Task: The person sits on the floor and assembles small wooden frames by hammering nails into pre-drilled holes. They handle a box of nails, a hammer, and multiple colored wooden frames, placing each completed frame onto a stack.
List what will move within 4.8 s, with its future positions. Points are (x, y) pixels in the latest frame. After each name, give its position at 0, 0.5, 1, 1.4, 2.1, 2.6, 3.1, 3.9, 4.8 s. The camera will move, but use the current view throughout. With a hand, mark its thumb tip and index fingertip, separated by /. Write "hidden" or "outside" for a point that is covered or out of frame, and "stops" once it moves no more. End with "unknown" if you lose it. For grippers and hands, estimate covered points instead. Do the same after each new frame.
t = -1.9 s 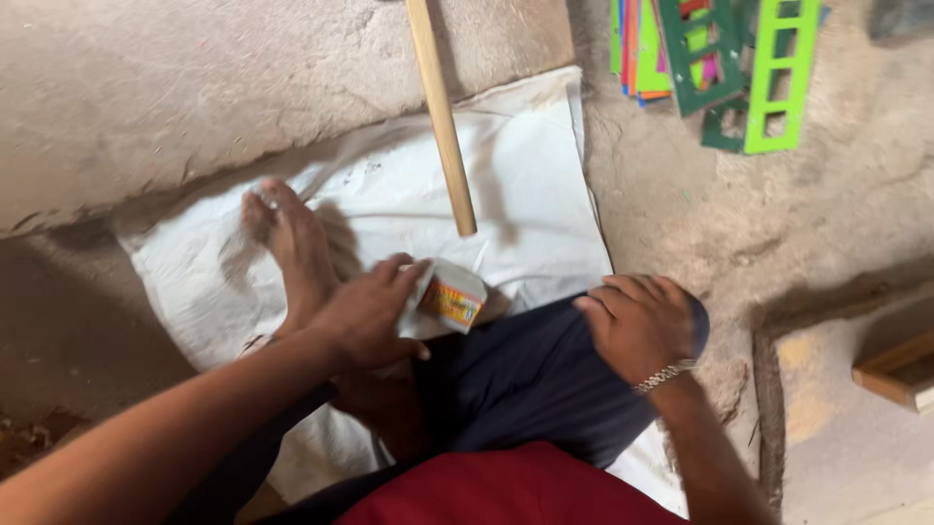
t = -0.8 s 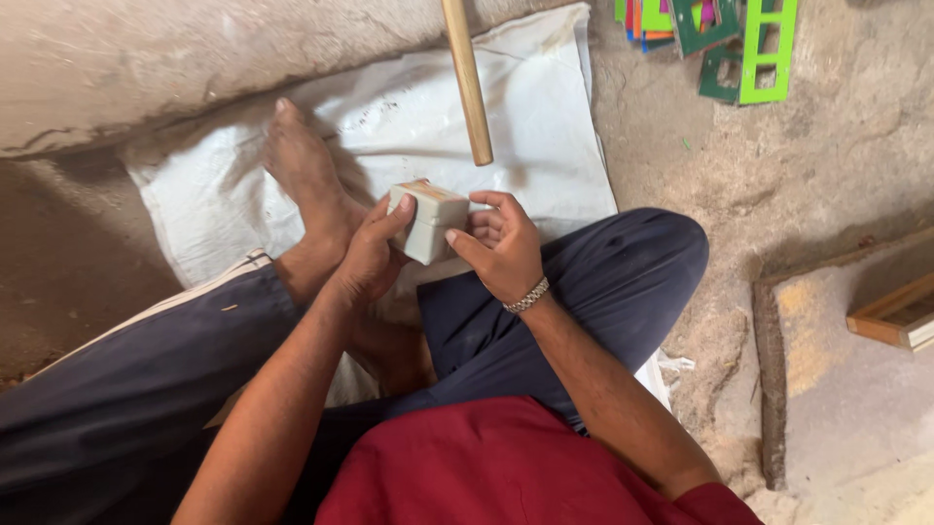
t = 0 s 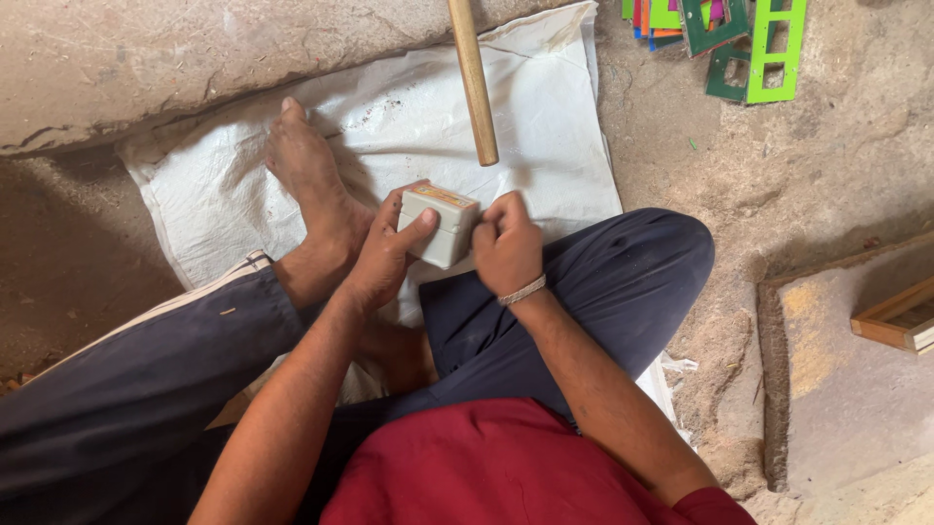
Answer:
grey plastic nail box base: (435, 238) (425, 230) (409, 253) (419, 257) (432, 228) (454, 261) (443, 253) (428, 242) (450, 236)
grey box lid with orange label: (441, 203) (426, 195) (415, 221) (420, 228) (410, 199) (455, 245) (451, 264) (451, 227) (473, 236)
left hand: (430, 212)/(422, 186) (423, 218)/(411, 185) (426, 247)/(420, 204) (438, 252)/(421, 194) (424, 221)/(433, 197) (462, 264)/(444, 218) (472, 244)/(469, 233) (65, 202)/(35, 208) (440, 187)/(447, 223)
right hand: (487, 217)/(493, 216) (466, 223)/(466, 225) (444, 252)/(454, 243) (460, 229)/(461, 219) (396, 312)/(402, 323) (557, 231)/(548, 219) (481, 244)/(481, 232) (433, 256)/(462, 211) (444, 268)/(466, 246)

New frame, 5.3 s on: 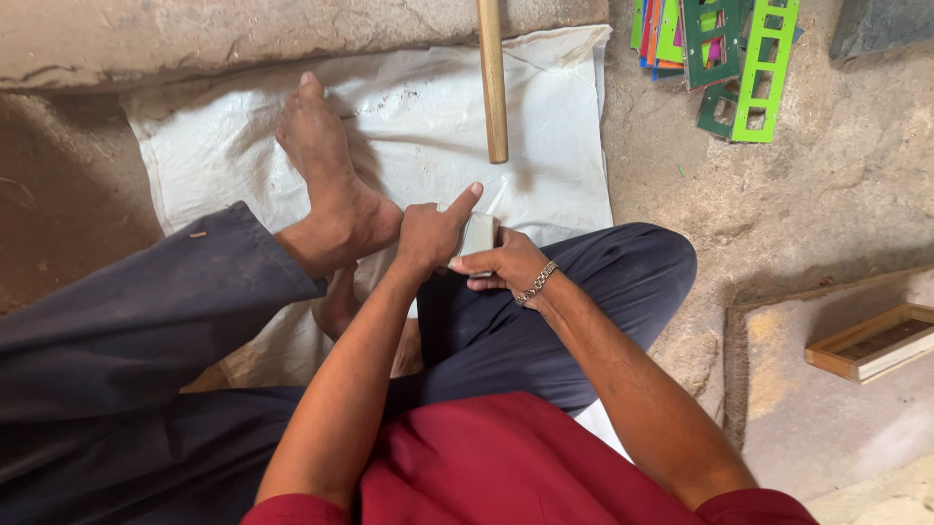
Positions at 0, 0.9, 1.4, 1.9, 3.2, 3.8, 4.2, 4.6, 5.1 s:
grey plastic nail box base: (461, 238) (438, 270) (460, 264) (488, 237) (426, 303) (415, 275) stops
grey box lid with orange label: (485, 236) (476, 205) (476, 205) (491, 152) (452, 226) (467, 246) stops
clear plastic bag of nails: hidden (438, 274) (472, 269) hidden (559, 235) (422, 157) (419, 159) (441, 156) (451, 174)
left hand: (475, 204)/(482, 190) (434, 200)/(474, 235) (452, 208)/(477, 232) (510, 240)/(455, 169) (449, 251)/(416, 254) (403, 125)/(418, 134) (420, 187)/(401, 129) (408, 164)/(443, 119) (384, 134)/(391, 115)
right hand: (454, 263)/(465, 244) (502, 205)/(503, 204) (473, 284)/(484, 263) (512, 215)/(477, 206) (589, 201)/(557, 193) (443, 124)/(418, 106) (448, 128)/(424, 120) (475, 131)/(432, 122) (451, 139)/(432, 130)

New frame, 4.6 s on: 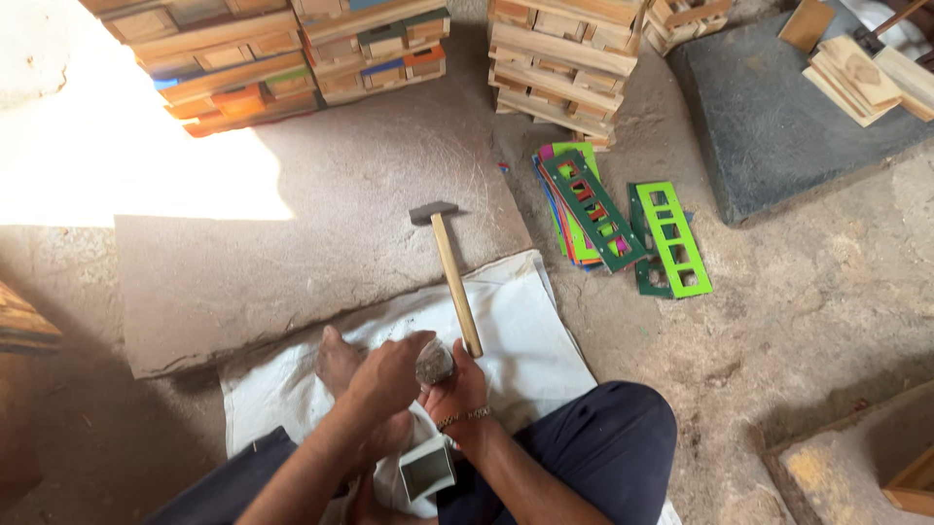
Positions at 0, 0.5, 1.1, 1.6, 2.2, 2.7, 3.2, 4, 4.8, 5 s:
clear plastic bag of nails: (433, 362) (443, 374) (456, 357) (458, 355) (456, 358) (453, 358) (453, 357) (457, 355) (478, 346) (473, 351)
left hand: (407, 373)/(429, 334) (391, 354)/(397, 339) (401, 362)/(407, 335) (412, 384)/(412, 349) (410, 381)/(413, 348) (415, 385)/(414, 349) (420, 386)/(414, 348) (422, 380)/(414, 346) (408, 380)/(401, 349) (413, 380)/(403, 361)
right hand: (457, 337)/(424, 338) (437, 347)/(425, 344) (452, 351)/(458, 331) (452, 349)/(457, 331) (452, 345)/(460, 323) (448, 345)/(453, 327) (450, 345)/(453, 332) (457, 343)/(462, 335) (500, 327)/(494, 325) (494, 333)/(490, 330)

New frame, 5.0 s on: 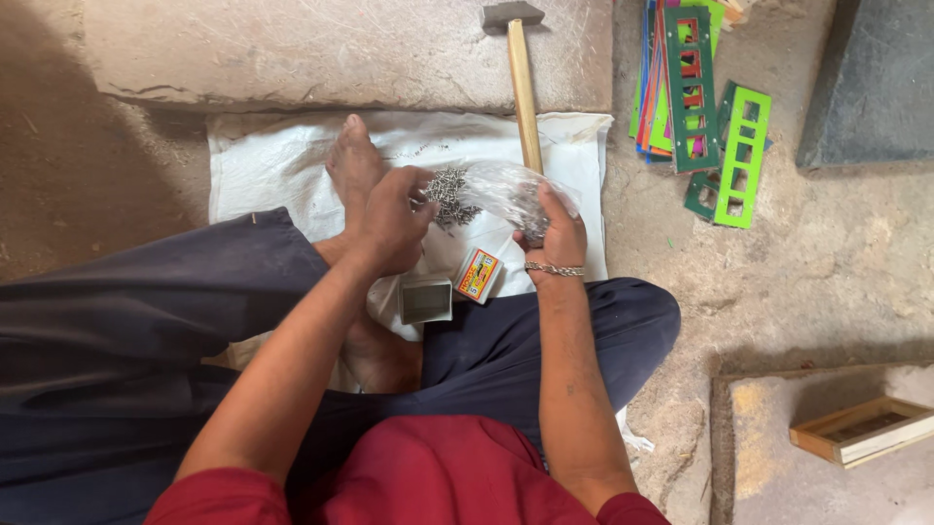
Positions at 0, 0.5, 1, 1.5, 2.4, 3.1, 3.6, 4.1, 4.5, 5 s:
grey plastic nail box base: (426, 300) (426, 300) (426, 300) (426, 300) (426, 300) (452, 291) (453, 285) (451, 286) (439, 284) (437, 283)
clear plastic bag of nails: (509, 198) (501, 207) (511, 211) (518, 221) (450, 223) (415, 291) (435, 296) (434, 294) (433, 293) (442, 288)
left hand: (435, 206)/(428, 183) (473, 186)/(494, 200) (484, 200)/(487, 197) (478, 202)/(490, 198) (459, 219)/(468, 235) (429, 278)/(443, 298) (438, 294)/(426, 290) (432, 301)/(436, 298) (423, 297)/(411, 275) (423, 284)/(409, 273)
right hand: (544, 185)/(536, 182) (505, 197)/(513, 182) (520, 196)/(523, 191) (537, 205)/(532, 202) (502, 230)/(454, 235) (440, 318)/(434, 271) (439, 317)/(441, 270) (475, 305)/(465, 250) (484, 293)/(468, 242) (476, 309)/(464, 271)

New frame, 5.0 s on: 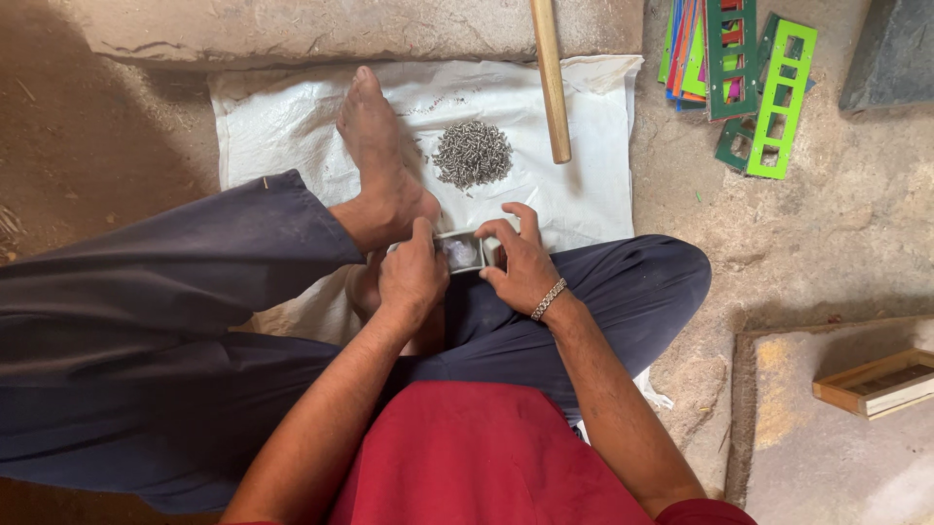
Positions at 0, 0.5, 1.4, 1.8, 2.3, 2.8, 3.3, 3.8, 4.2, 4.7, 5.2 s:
grey plastic nail box base: (458, 252) (435, 261) (414, 265) (406, 266) (363, 204) (292, 103) outside hidden hidden hidden hidden
grey box lid with orange label: (495, 245) (457, 264) hidden hidden hidden hidden outside hidden hidden hidden (50, 161)
black smartphone: hidden hidden (103, 347) (114, 343) (258, 279) (229, 281) outside (112, 128) (123, 147) (133, 78) (478, 112)
rectangular wooden frame: hidden hidden (126, 358) (133, 354) (252, 293) (237, 285) (220, 300) stops
left hand: (441, 250)/(426, 240) (438, 250)/(441, 236) (149, 318)/(45, 351) (176, 337)/(89, 362) (299, 309)/(218, 272) (273, 312)/(191, 282) (80, 287)/outside (162, 171)/(58, 120) (153, 190)/(83, 145) (184, 141)/(76, 50) (271, 86)/(237, 30)
right hand: (495, 275)/(483, 237) (468, 280)/(459, 226) (442, 248)/(442, 215) (446, 252)/(457, 204) (446, 252)/(448, 216) (405, 84)/outside (148, 216)/(33, 164) (182, 149)/(154, 84) (320, 133)/(322, 103) (362, 131)/(359, 106) (540, 77)/(471, 52)

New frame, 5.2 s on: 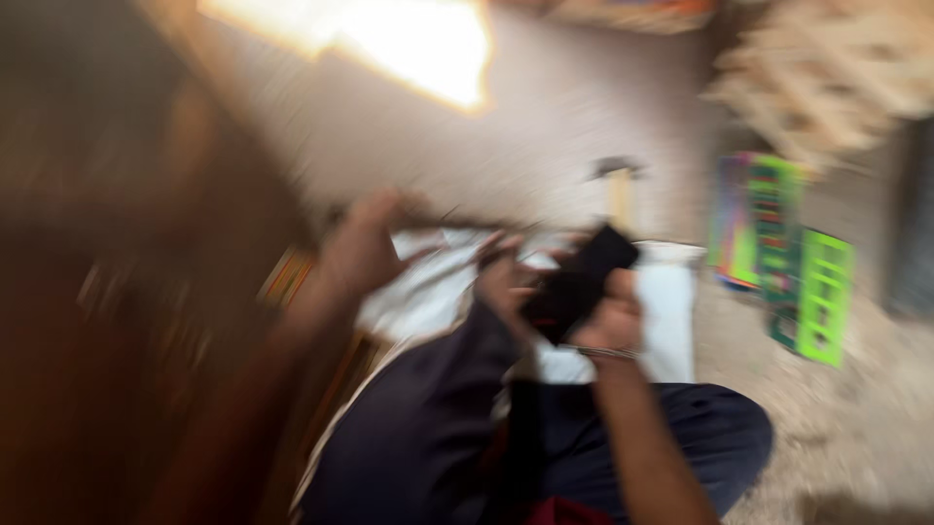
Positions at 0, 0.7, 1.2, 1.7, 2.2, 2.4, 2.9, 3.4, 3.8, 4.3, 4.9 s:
grey plastic nail box base: hidden (290, 300) (290, 299) (290, 305) (236, 399) (213, 439) (213, 439) (213, 439) (213, 439) (213, 439) hidden
grey box lid with orange label: (286, 277) (284, 284) (277, 292) (273, 299) (212, 397) (182, 446) (182, 446) hidden hidden hidden hidden
black smartphone: (579, 283) (550, 339) (560, 330) (551, 296) (568, 288) (547, 220) (377, 246) (189, 414) (189, 417) (204, 461) (204, 461)
rectangular wooden frame: (338, 396) (338, 396) (338, 396) (338, 396) (338, 396) (338, 396) (338, 396) (338, 396) (349, 370) (363, 336) (379, 296)
left hand: (438, 248)/(422, 209) (290, 306)/(271, 273) (298, 322)/(270, 285) (296, 324)/(272, 285) (251, 398)/(190, 367) (329, 281)/(328, 268) (428, 287)/(383, 227) (230, 441)/(161, 413) (240, 431)/(156, 395) (386, 365)/(364, 317) (397, 329)/(390, 299)
right hand: (630, 267)/(577, 241) (600, 320)/(552, 290) (617, 310)/(553, 290) (613, 273)/(552, 257) (636, 251)/(564, 245) (599, 205)/(555, 181) (465, 231)/(434, 208) (557, 299)/(530, 284) (683, 352)/(684, 336) (722, 496)/(735, 506) (625, 486)/(640, 482)

